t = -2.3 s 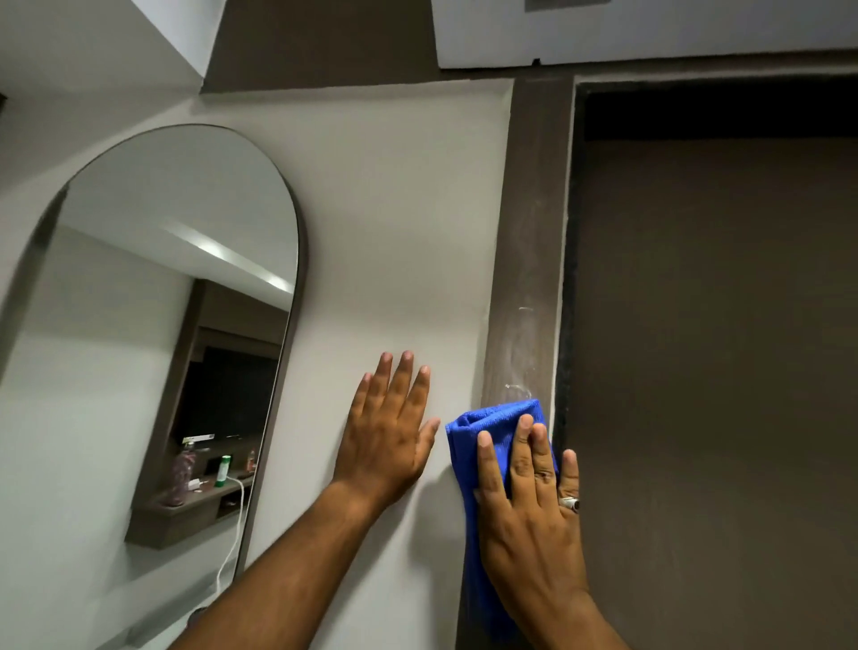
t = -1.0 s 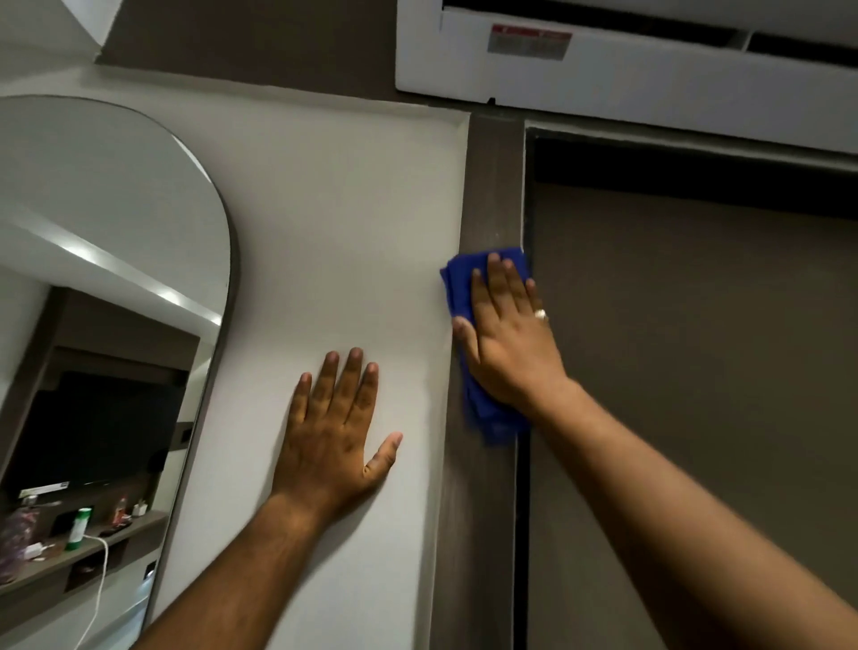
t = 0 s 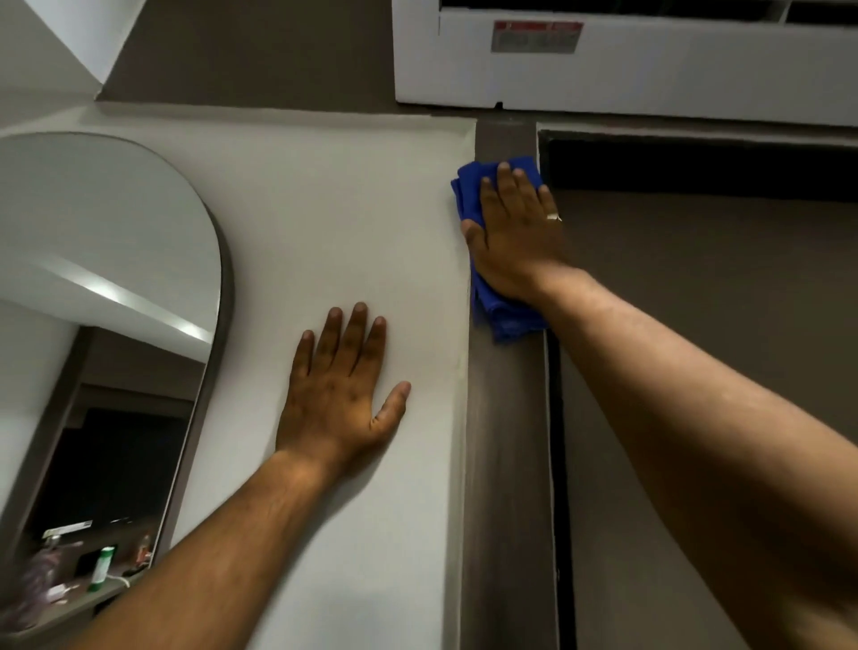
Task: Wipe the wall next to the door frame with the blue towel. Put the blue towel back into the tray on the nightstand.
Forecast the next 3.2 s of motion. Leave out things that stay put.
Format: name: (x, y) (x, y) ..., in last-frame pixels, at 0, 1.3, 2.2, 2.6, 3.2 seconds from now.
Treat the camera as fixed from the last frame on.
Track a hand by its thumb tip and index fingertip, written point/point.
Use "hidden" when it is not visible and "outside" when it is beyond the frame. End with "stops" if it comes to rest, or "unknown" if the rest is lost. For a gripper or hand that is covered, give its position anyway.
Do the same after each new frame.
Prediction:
blue folded towel: (503, 249) outside outside hidden hidden
left hand: (401, 386)/(373, 314) (373, 582)/(344, 503) outside unknown
right hand: (469, 230)/(489, 187) outside/(476, 610) outside unknown

